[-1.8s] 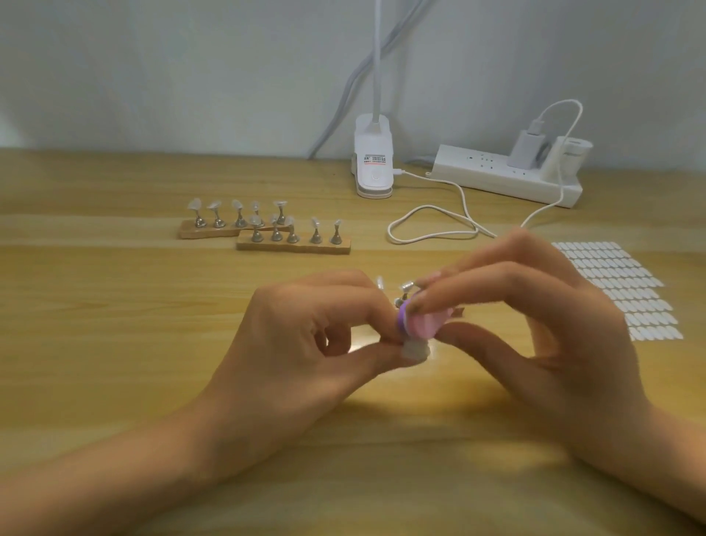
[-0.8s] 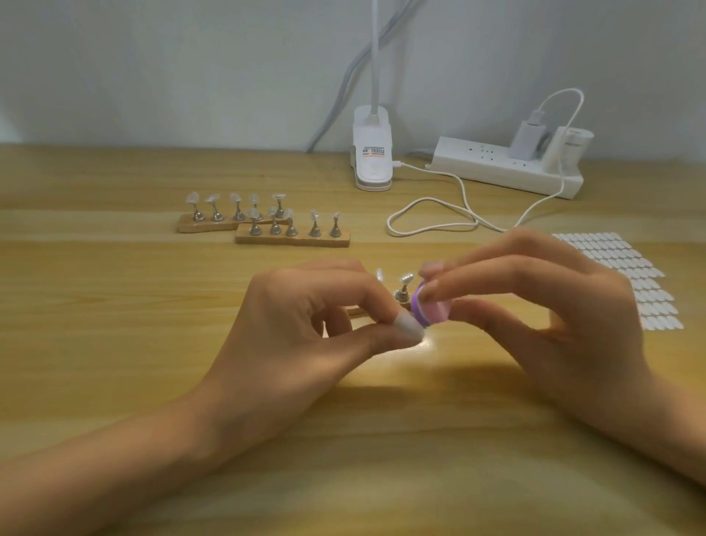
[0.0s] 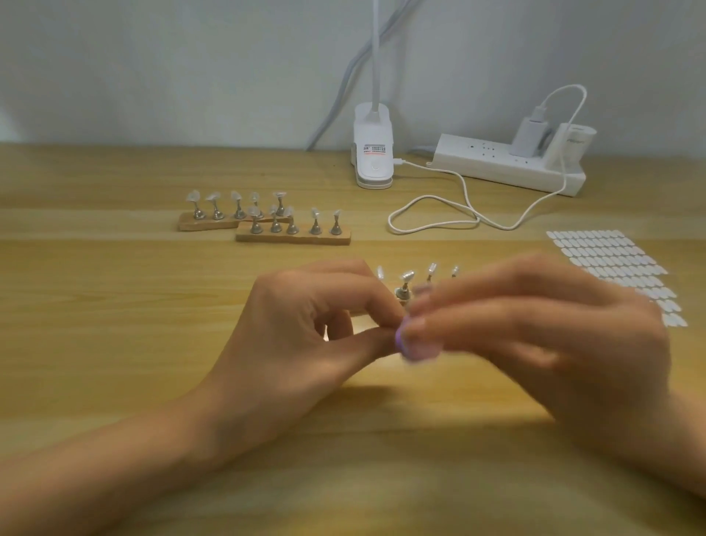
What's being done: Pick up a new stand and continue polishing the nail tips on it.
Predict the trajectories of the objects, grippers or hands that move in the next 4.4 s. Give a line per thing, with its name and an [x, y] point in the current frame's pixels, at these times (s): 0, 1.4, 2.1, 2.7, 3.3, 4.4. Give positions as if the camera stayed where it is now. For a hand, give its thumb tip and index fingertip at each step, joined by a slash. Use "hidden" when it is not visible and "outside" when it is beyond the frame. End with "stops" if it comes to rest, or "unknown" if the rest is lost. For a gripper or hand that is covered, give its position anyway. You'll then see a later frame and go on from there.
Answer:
pink and purple nail buffer: [418, 340] [439, 302] [439, 294] [438, 283] [439, 280] [453, 281]
metal stand with nail tip: hidden hidden [405, 309] [420, 310] [419, 307] [418, 299]
left hand: [431, 346]/[415, 350] [402, 300]/[407, 338] [401, 310]/[418, 339] [407, 313]/[418, 340] [407, 317]/[418, 338] [405, 306]/[412, 342]
right hand: [420, 385]/[373, 365] [447, 302]/[434, 273] [444, 306]/[431, 275] [446, 295]/[433, 265] [453, 286]/[435, 258] [444, 301]/[442, 258]

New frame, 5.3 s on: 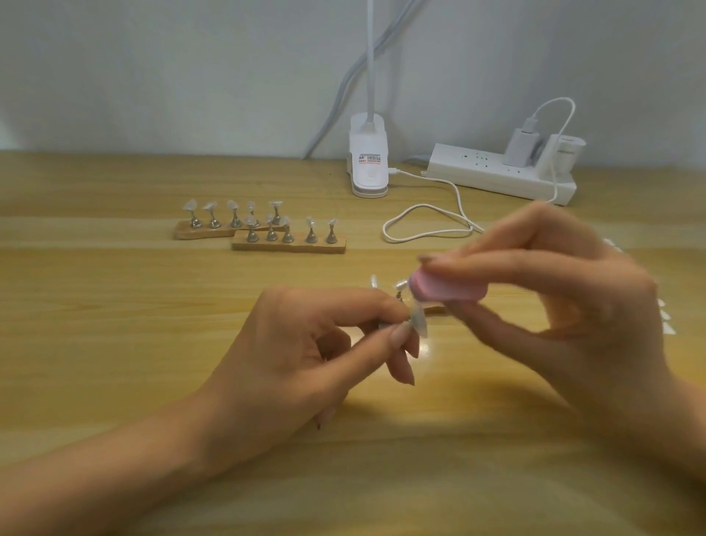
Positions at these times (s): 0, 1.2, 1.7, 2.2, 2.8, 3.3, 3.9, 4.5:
pink and purple nail buffer: [448, 286] [460, 266] [456, 272] [454, 271] [452, 281] [439, 334] [418, 339] [414, 323]
metal stand with nail tip: [415, 320] [342, 290] [337, 286] [336, 269] stops
metal stand with nail tip: [374, 282] [374, 282] [374, 282] [368, 281] [362, 288] [356, 340] hidden hidden
left hand: [402, 332]/[410, 358] [357, 306]/[348, 292] [360, 300]/[348, 291] [380, 302]/[373, 295] [372, 296]/[368, 296] [361, 332]/[363, 333] [408, 350]/[396, 349] [411, 349]/[405, 348]
right hand: [437, 306]/[433, 265] [467, 274]/[445, 252] [461, 278]/[442, 265] [460, 283]/[438, 264] [461, 288]/[440, 250] [443, 333]/[415, 320] [426, 337]/[405, 314] [418, 333]/[404, 305]

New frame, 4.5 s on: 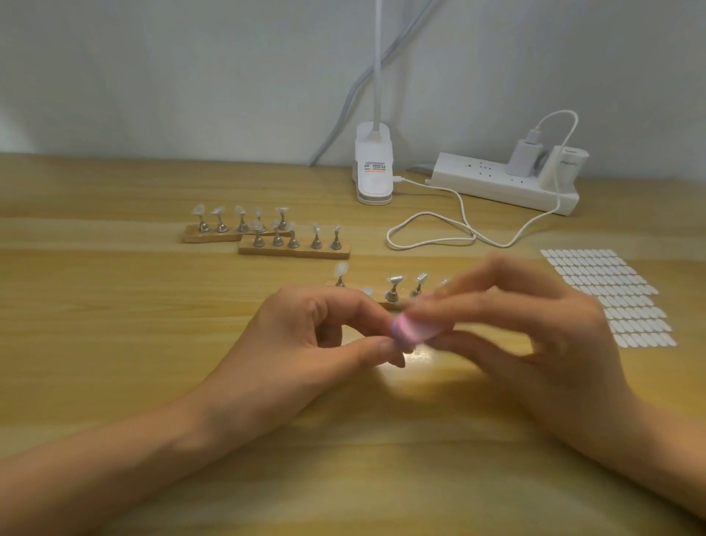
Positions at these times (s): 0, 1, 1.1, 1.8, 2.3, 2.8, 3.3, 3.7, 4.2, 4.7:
pink and purple nail buffer: [416, 329] [418, 335] [416, 347] [402, 354] [424, 316] [425, 321] [398, 364] [433, 320] [418, 343] [430, 318]
left hand: [413, 355]/[407, 354] [416, 354]/[408, 362] [408, 350]/[408, 361] [417, 352]/[407, 357] [405, 357]/[402, 356] [414, 360]/[406, 357] [404, 337]/[413, 333] [409, 345]/[414, 347] [405, 337]/[413, 348] [411, 339]/[414, 348]
right hand: [420, 340]/[407, 311] [421, 337]/[411, 307] [422, 341]/[408, 313] [416, 337]/[406, 309] [418, 333]/[407, 306] [423, 324]/[414, 295] [410, 344]/[399, 317] [428, 321]/[420, 289] [426, 334]/[412, 311] [425, 330]/[412, 302]

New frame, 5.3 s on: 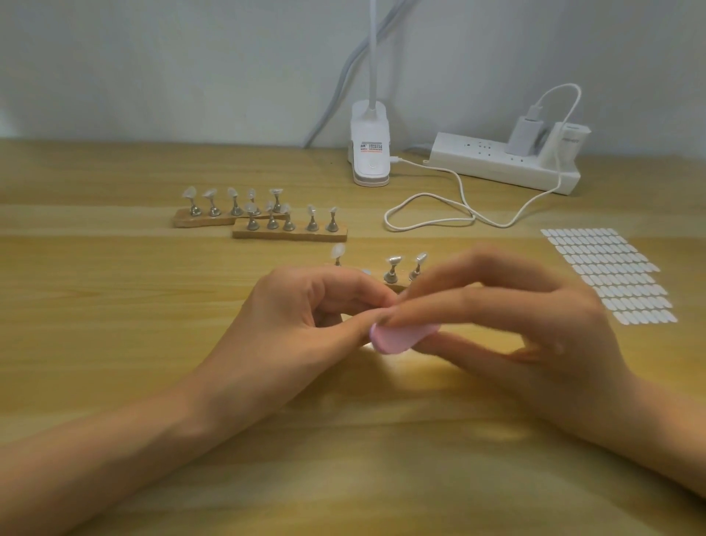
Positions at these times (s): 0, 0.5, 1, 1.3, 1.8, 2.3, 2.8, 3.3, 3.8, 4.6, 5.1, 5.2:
pink and purple nail buffer: [403, 335] [422, 302] [462, 261] [443, 296] [432, 307] [401, 339] [404, 330] [439, 282] [417, 313] [428, 296] [428, 303] [414, 324]
metal stand with nail tip: hidden hidden [401, 306] [391, 306] hidden hidden hidden [411, 318] [410, 318] [409, 319] [414, 331] [413, 329]
left hand: [416, 318]/[414, 316] [410, 315]/[413, 313] [398, 314]/[399, 313] [394, 319]/[393, 314] [404, 325]/[405, 324] [410, 319]/[410, 320] [413, 323]/[413, 323] [414, 327]/[413, 329] [418, 327]/[413, 324] [419, 326]/[416, 332] [417, 340]/[417, 341] [420, 333]/[416, 335]
right hand: [417, 316]/[404, 296] [422, 308]/[408, 281] [461, 274]/[452, 225] [443, 302]/[425, 272] [441, 307]/[429, 275] [422, 317]/[405, 297] [420, 318]/[411, 285] [438, 295]/[430, 258] [427, 303]/[413, 274] [424, 307]/[413, 278] [431, 308]/[418, 277] [420, 314]/[409, 284]

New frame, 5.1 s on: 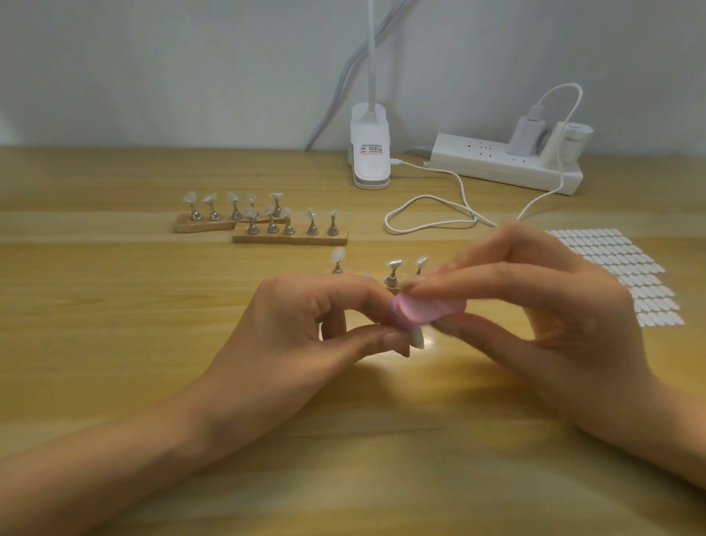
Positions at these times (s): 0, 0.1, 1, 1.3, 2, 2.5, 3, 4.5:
pink and purple nail buffer: [428, 308] [414, 329] [408, 334] [439, 276] [430, 312] [433, 302] [436, 298] [422, 317]
metal stand with nail tip: [414, 336] [413, 334] [410, 319] [409, 315] hidden hidden [419, 324] hidden
left hand: [417, 345]/[417, 346] [420, 338]/[416, 340] [421, 323]/[415, 330] [414, 322]/[415, 326] [409, 322]/[410, 334] [414, 327]/[417, 340] [415, 331]/[416, 344] [412, 315]/[421, 317]
right hand: [431, 313]/[417, 281] [420, 319]/[409, 289] [416, 315]/[406, 284] [439, 286]/[432, 239] [424, 310]/[417, 281] [427, 310]/[417, 276] [430, 308]/[415, 280] [426, 311]/[410, 281]

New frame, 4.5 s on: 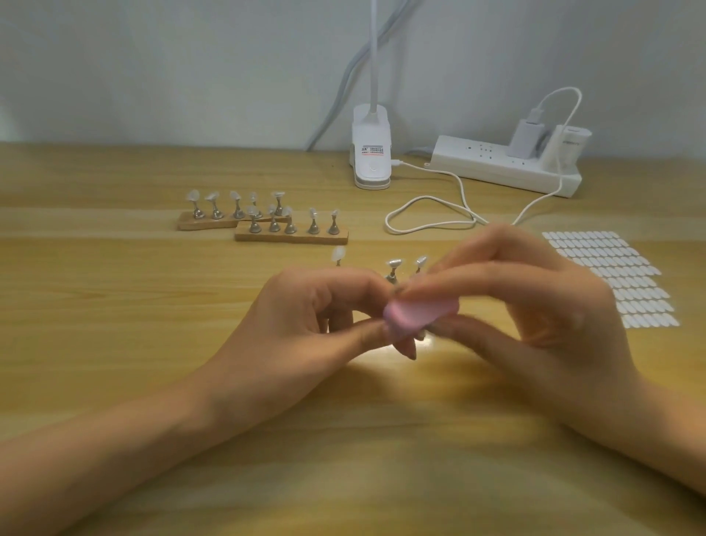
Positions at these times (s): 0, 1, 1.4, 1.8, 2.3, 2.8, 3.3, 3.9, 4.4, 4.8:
pink and purple nail buffer: [420, 314] [429, 290] [424, 314] [419, 328] [423, 313] [471, 264] [464, 253] [459, 239] [451, 259] [453, 265]
metal stand with nail tip: [339, 257] [339, 257] [339, 257] [339, 257] [339, 257] [339, 257] [339, 257] [336, 271] [329, 271] [318, 282]
metal stand with nail tip: hidden [413, 320] hidden hidden hidden [384, 273] [358, 250] [359, 266] [355, 267] [342, 284]
metal stand with nail tip: [393, 271] [393, 271] [393, 271] [393, 271] [393, 271] [393, 271] [393, 271] [385, 263] [385, 273] [375, 288]
wooden nail stand base: [394, 288] [394, 288] [394, 288] [394, 288] [394, 288] [394, 288] [394, 288] [383, 277] [382, 283] [377, 299]
left hand: [411, 313]/[419, 315] [411, 309]/[418, 317] [412, 306]/[420, 312] [412, 306]/[424, 312] [411, 318]/[415, 328] [392, 286]/[387, 278] [366, 256]/[362, 250] [363, 278]/[361, 273] [361, 281]/[358, 272] [382, 302]/[376, 281]
right hand: [424, 309]/[409, 279] [423, 299]/[411, 276] [434, 299]/[419, 269] [428, 309]/[413, 281] [429, 307]/[420, 274] [476, 276]/[466, 237] [475, 265]/[453, 233] [475, 253]/[453, 221] [460, 260]/[442, 219] [464, 275]/[445, 225]

